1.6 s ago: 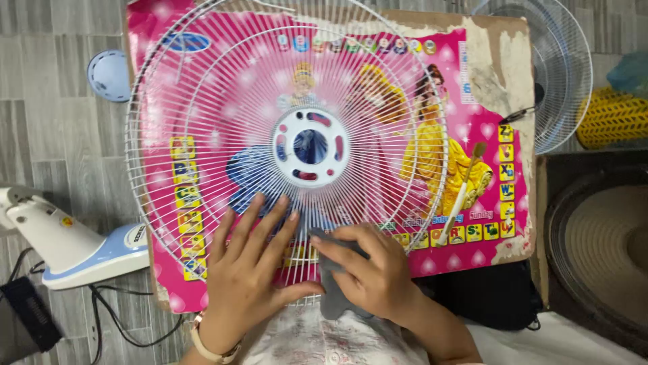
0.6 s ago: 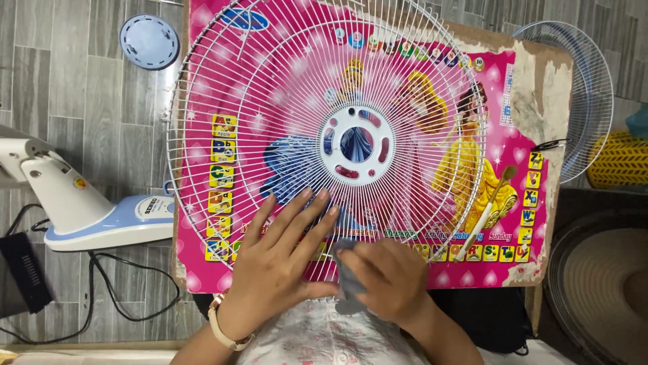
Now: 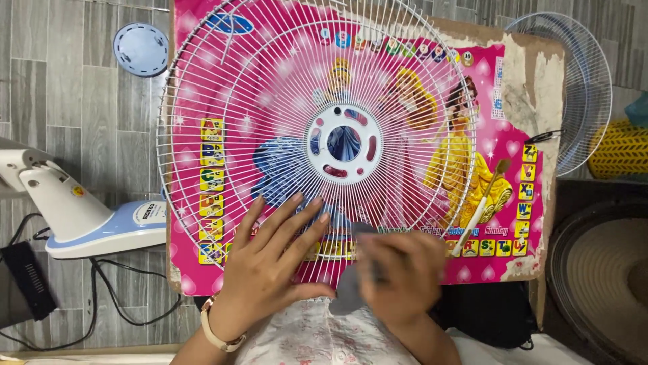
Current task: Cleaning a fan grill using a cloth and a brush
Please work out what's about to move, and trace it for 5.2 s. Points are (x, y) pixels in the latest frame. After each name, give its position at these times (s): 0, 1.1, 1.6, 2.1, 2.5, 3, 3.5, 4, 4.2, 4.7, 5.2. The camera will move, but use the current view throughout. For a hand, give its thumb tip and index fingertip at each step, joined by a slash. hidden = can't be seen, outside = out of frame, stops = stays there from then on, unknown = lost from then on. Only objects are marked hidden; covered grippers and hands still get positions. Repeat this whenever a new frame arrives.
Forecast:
gray cloth: (356, 272) (341, 257) (339, 272) (337, 247) (327, 247) (377, 288) (447, 329) (376, 278) (368, 265) (369, 275) (364, 272)
left hand: (344, 295)/(329, 215) (338, 298)/(325, 211) (329, 294)/(326, 217) (326, 308)/(315, 240) (312, 330)/(268, 234) (326, 320)/(317, 226) (353, 295)/(336, 228) (354, 295)/(336, 228) (352, 294)/(324, 225) (353, 295)/(327, 222) (351, 300)/(328, 224)
right hand: (360, 249)/(365, 241) (324, 266)/(319, 237) (309, 288)/(301, 258) (327, 252)/(313, 227) (312, 257)/(303, 228) (393, 280)/(394, 264) (520, 331)/(511, 337) (357, 289)/(355, 274) (355, 276)/(354, 259) (354, 284)/(353, 270) (349, 282)/(346, 264)

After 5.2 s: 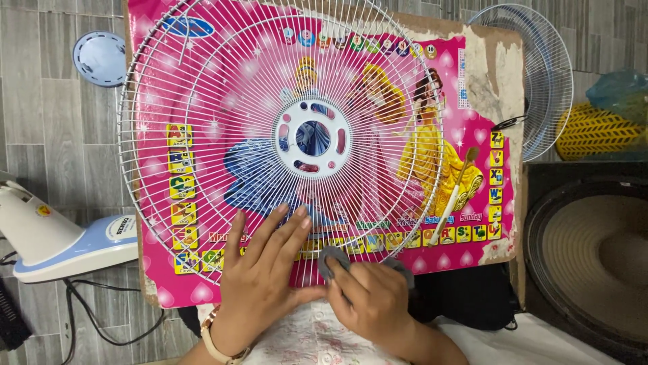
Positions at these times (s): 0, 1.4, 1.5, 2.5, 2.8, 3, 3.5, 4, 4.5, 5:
gray cloth: (349, 264) (336, 252) (338, 264) (335, 264) (383, 260) (447, 265) (357, 257) (356, 260) (355, 261) (343, 243)
right hand: (335, 275)/(330, 257) (318, 261)/(314, 245) (318, 276)/(316, 256) (315, 273)/(313, 263) (393, 255)/(387, 233) (482, 267)/(473, 220) (353, 268)/(351, 247) (353, 269)/(351, 253) (352, 274)/(351, 255) (343, 257)/(341, 234)

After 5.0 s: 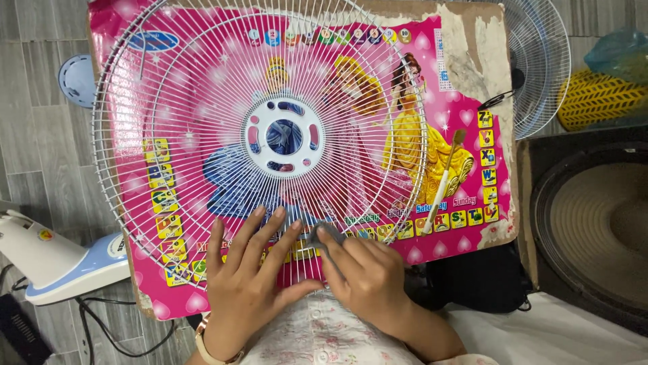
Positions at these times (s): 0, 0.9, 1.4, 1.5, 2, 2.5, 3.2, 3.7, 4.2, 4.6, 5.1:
gray cloth: (328, 237) (331, 245) (327, 258) (320, 245) (318, 250) (316, 248) (315, 243) (375, 253) (361, 247) (354, 232) (347, 228)
left hand: (327, 283)/(298, 221) (327, 283)/(299, 221) (327, 284)/(299, 220) (327, 283)/(298, 220) (325, 283)/(298, 220) (325, 280)/(299, 219) (326, 283)/(299, 220) (328, 285)/(311, 229) stops
right hand: (330, 251)/(325, 228) (328, 257)/(325, 234) (326, 268)/(326, 246) (322, 258)/(320, 237) (321, 264)/(319, 241) (318, 261)/(315, 243) (318, 260)/(316, 239) (373, 252)/(372, 226) (359, 262)/(356, 237) (358, 246)/(349, 225) (353, 242)/(345, 219)

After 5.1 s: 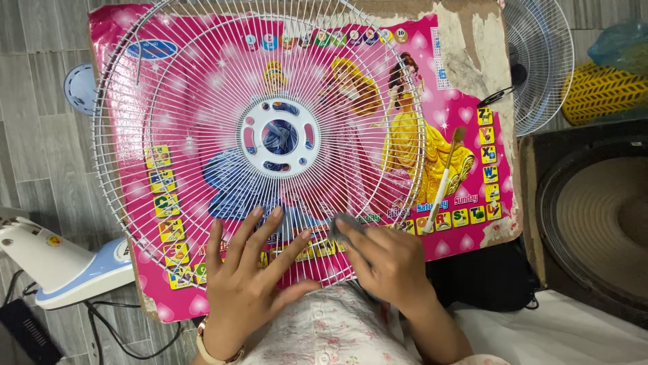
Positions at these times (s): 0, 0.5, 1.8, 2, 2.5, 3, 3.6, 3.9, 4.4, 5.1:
white wire fan grill with open hub: (279, 138) (277, 138) (262, 148) stops
gray cloth: (345, 228) (332, 226) (333, 251) (326, 230) (324, 228) (324, 228) (328, 227) (346, 246) (343, 240) (330, 222)
left hand: (326, 285)/(307, 229) (325, 285)/(306, 231) (339, 281)/(308, 217) (338, 279)/(303, 218) (338, 281)/(303, 219) (336, 276)/(305, 217) (338, 281)/(303, 219) stops
right hand: (351, 242)/(342, 219) (341, 246)/(335, 216) (336, 273)/(330, 239) (329, 256)/(323, 224) (328, 254)/(321, 223) (324, 251)/(320, 220) (334, 251)/(327, 220) (349, 265)/(341, 238) (346, 257)/(340, 232) (338, 241)/(333, 220)

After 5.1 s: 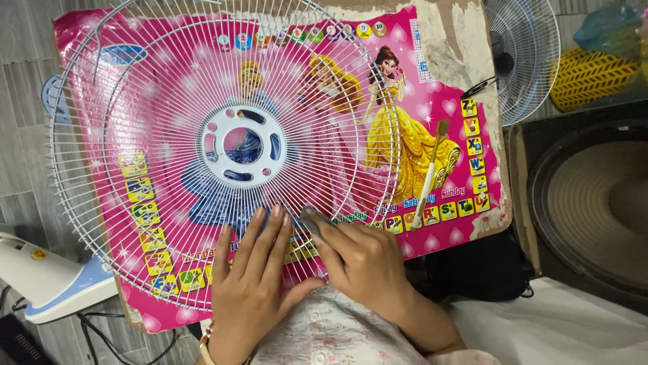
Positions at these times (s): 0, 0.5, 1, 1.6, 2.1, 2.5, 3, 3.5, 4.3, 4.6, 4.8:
white wire fan grill with open hub: (242, 146) (241, 146) (244, 147) (230, 152) stops
gray cloth: (315, 221) (317, 223) (322, 222) (386, 263) (314, 242) (317, 252) (321, 252) (323, 255) (315, 241) (314, 236) (320, 239)
left hand: (330, 281)/(287, 220) (329, 282)/(286, 220) (328, 281)/(286, 219) (297, 302)/(272, 231) (324, 297)/(279, 220) stops
right hand: (324, 240)/(318, 219) (330, 245)/(325, 227) (332, 240)/(328, 223) (391, 260)/(388, 239) (306, 259)/(299, 234) (313, 269)/(308, 245) (320, 269)/(313, 244) (326, 272)/(321, 249) (323, 257)/(319, 243) (323, 254)/(320, 241) (329, 255)/(325, 238)

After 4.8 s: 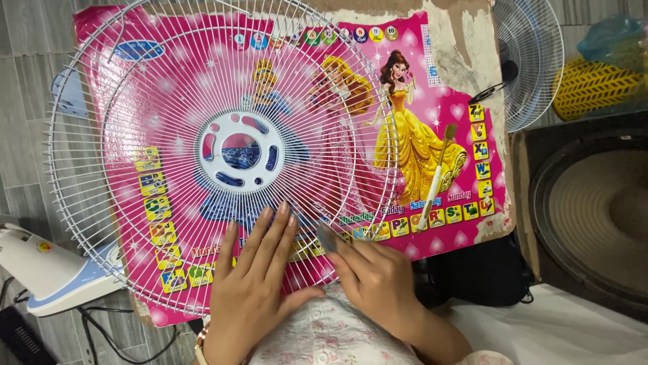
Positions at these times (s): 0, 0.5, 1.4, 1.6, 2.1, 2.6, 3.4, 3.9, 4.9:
gray cloth: (328, 238) (321, 231) (324, 230) (328, 233) (373, 266) (342, 227) (337, 224) (336, 222) (331, 216)
right hand: (336, 255)/(333, 238) (329, 247)/(327, 233) (333, 244)/(332, 229) (337, 245)/(335, 232) (338, 225)/(330, 197) (339, 240)/(327, 216) (342, 239)/(328, 214) (338, 234)/(325, 212) (336, 227)/(322, 206)

